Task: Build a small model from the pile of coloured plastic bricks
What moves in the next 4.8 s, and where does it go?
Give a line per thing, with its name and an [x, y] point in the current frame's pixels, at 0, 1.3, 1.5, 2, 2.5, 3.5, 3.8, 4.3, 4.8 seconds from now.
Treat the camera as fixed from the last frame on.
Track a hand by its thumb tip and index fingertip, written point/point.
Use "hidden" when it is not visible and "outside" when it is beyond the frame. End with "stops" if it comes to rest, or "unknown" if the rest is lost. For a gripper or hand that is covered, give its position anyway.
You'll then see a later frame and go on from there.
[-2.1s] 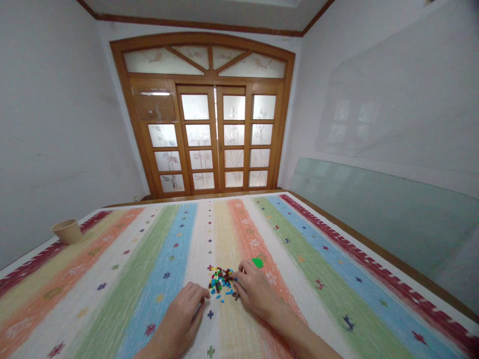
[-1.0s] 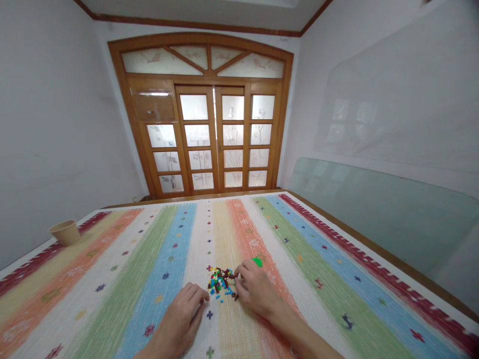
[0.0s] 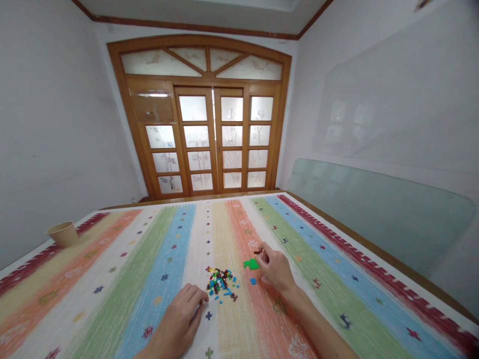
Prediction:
long brown brick: [257, 252] [263, 257] [263, 260] [262, 261] [265, 259] [263, 260] [260, 256] [248, 274] [253, 291]
right hand: [259, 256]/[257, 257] [267, 257]/[266, 259] [265, 258]/[265, 262] [268, 260]/[268, 265] [265, 264]/[264, 263] [267, 260]/[265, 262] [265, 257]/[262, 260] [252, 275]/[251, 278] [259, 290]/[257, 293]

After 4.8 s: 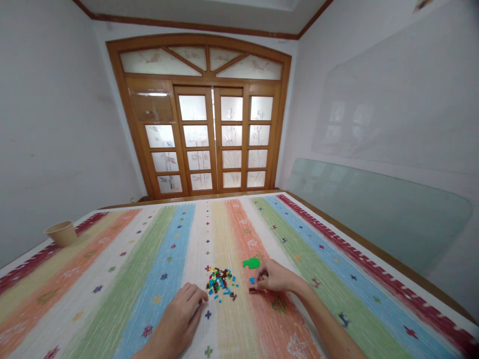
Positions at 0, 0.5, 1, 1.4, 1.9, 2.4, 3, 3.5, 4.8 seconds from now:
right hand: [258, 289]/[256, 293] [255, 293]/[260, 295] [254, 292]/[260, 293] [258, 289]/[260, 292] [249, 271]/[248, 274] [236, 290]/[241, 288] [234, 301]/[235, 295] [239, 299]/[234, 297] [244, 287]/[234, 291]

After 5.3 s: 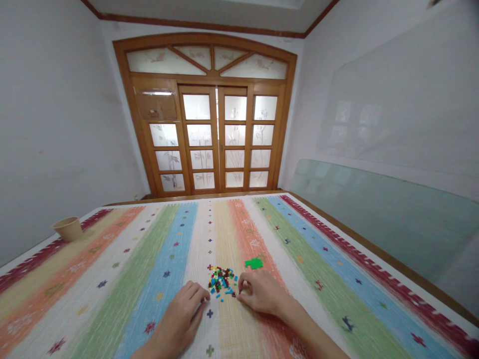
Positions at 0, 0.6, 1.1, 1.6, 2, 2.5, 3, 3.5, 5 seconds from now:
small brown brick: [239, 293] [246, 289] [251, 292] [253, 297] stops
right hand: [242, 297]/[239, 293] [250, 291]/[246, 288] [255, 297]/[251, 290] [257, 307]/[253, 297] [257, 305]/[252, 295] [257, 305]/[251, 295] [258, 304]/[252, 291] [261, 299]/[254, 292] [250, 287]/[244, 286]

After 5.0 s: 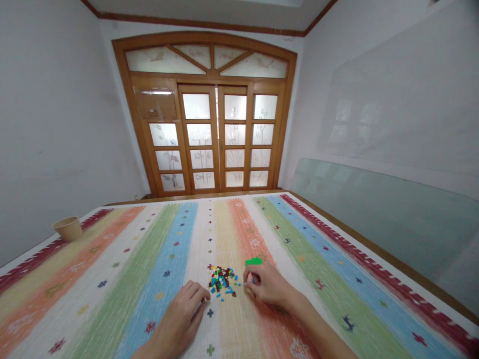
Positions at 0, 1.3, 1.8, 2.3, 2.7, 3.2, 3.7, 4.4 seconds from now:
small brown brick: [234, 293] [234, 292] [239, 285] [249, 276] [257, 283] [262, 287] stops
right hand: [250, 287]/[244, 286] [237, 296]/[234, 294] [244, 289]/[238, 285] [257, 278]/[248, 274] [262, 287]/[255, 285] [267, 292]/[261, 291] [267, 291]/[260, 291] [269, 288]/[260, 290]

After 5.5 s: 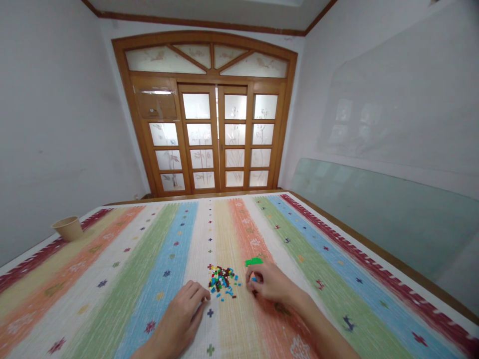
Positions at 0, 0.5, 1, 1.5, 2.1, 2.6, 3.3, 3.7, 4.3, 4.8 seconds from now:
small brown brick: [234, 296] [234, 296] [234, 296] [236, 294] [249, 286] [257, 289] [258, 293] [257, 293] [257, 292] hidden
right hand: [255, 286]/[247, 287] [240, 297]/[236, 297] [238, 300]/[235, 297] [241, 296]/[237, 295] [253, 288]/[249, 286] [260, 295]/[262, 294] [260, 298]/[264, 297] [261, 298]/[258, 296] [260, 297]/[254, 292] [257, 291]/[253, 288]

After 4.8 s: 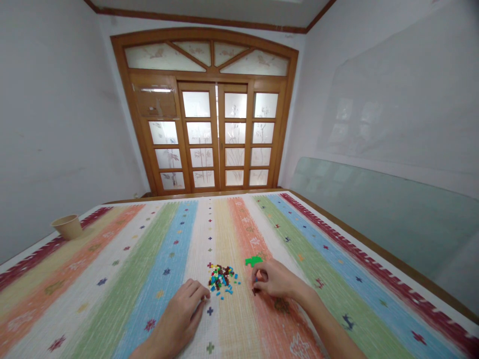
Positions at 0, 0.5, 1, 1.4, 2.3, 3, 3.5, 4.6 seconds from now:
small blue brick: hidden hidden hidden [231, 290] [240, 278] [248, 275] [250, 278] hidden
right hand: [257, 289]/[253, 286] [245, 289]/[240, 288] [237, 295]/[235, 292] [234, 294]/[233, 290] [244, 279]/[240, 278] [251, 279]/[246, 277] [253, 281]/[248, 279] [244, 283]/[236, 276]

